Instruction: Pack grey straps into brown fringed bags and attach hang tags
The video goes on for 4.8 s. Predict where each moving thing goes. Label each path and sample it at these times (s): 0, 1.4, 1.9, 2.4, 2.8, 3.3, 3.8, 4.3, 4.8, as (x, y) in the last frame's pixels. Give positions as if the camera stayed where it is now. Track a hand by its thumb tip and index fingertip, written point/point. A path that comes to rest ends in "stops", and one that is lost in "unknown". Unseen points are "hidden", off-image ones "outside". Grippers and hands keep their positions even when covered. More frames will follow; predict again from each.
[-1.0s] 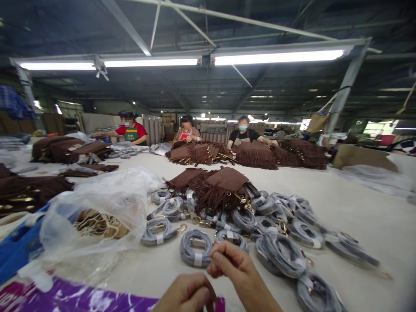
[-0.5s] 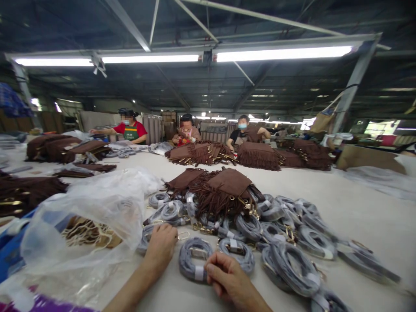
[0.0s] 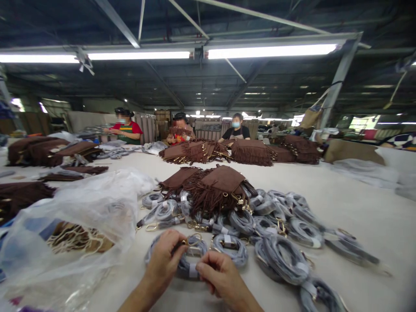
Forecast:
brown fringed bag with gold zipper: (221, 183) (221, 183) (225, 180) (212, 187) (178, 220) (181, 223) (192, 235) (186, 239) (194, 235)
coiled grey strap with gold clasp: (161, 252) (186, 247) (210, 265) (241, 288) outside (254, 311) outside outside outside
right hand: (195, 265)/(201, 275) (194, 250)/(191, 240) unknown

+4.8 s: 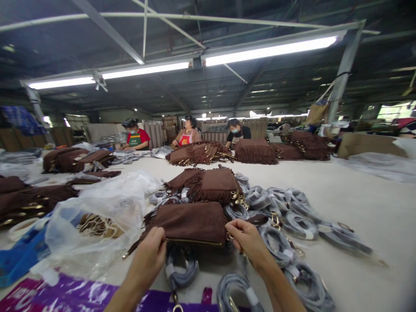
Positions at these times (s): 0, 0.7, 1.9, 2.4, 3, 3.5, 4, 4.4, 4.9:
coiled grey strap with gold clasp: (237, 295) (247, 290) (241, 284) (239, 282) (240, 281) (242, 284) (240, 283) (241, 275) (237, 266)
left hand: (160, 242)/(160, 248) (174, 228)/(172, 236) (183, 225)/(198, 221) (209, 224)/(219, 222) (215, 227)/(224, 222) (216, 224)/(223, 223) (214, 224)/(220, 227) (212, 224)/(213, 228) (217, 219)/(216, 225)
right hand: (227, 224)/(230, 233) (234, 230)/(240, 238) (219, 237)/(219, 241) (223, 231)/(223, 236) (225, 229)/(225, 234) (228, 236)/(228, 245) (222, 228)/(221, 233) (224, 223)/(220, 223) (235, 215)/(225, 208)

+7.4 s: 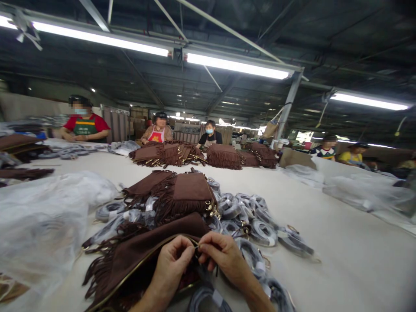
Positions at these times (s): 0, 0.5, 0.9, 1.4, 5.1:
coiled grey strap with gold clasp: (209, 301) (209, 302) (210, 305) outside hidden
right hand: (198, 246)/(198, 251) (197, 248)/(197, 255) (198, 251)/(196, 259) (211, 251)/(210, 258) (243, 258)/(234, 230)

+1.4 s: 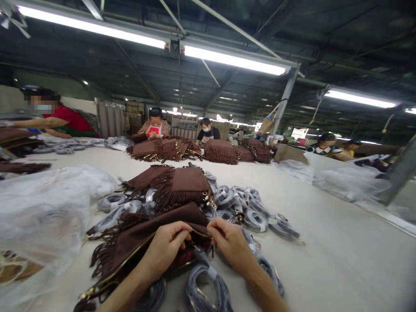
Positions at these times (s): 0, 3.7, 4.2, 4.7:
brown fringed bag with gold zipper: (153, 243) (153, 247) (158, 251) (159, 250)
right hand: (207, 233)/(206, 239) (235, 240)/(228, 217) (223, 244)/(218, 247) (227, 234)/(227, 241)

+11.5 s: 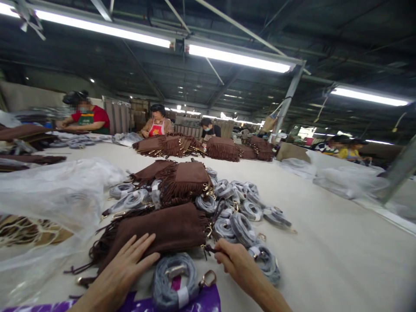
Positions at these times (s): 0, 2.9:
left hand: (130, 267)/(158, 254) (29, 278)/(59, 255)
right hand: (219, 255)/(217, 260) (64, 296)/outside

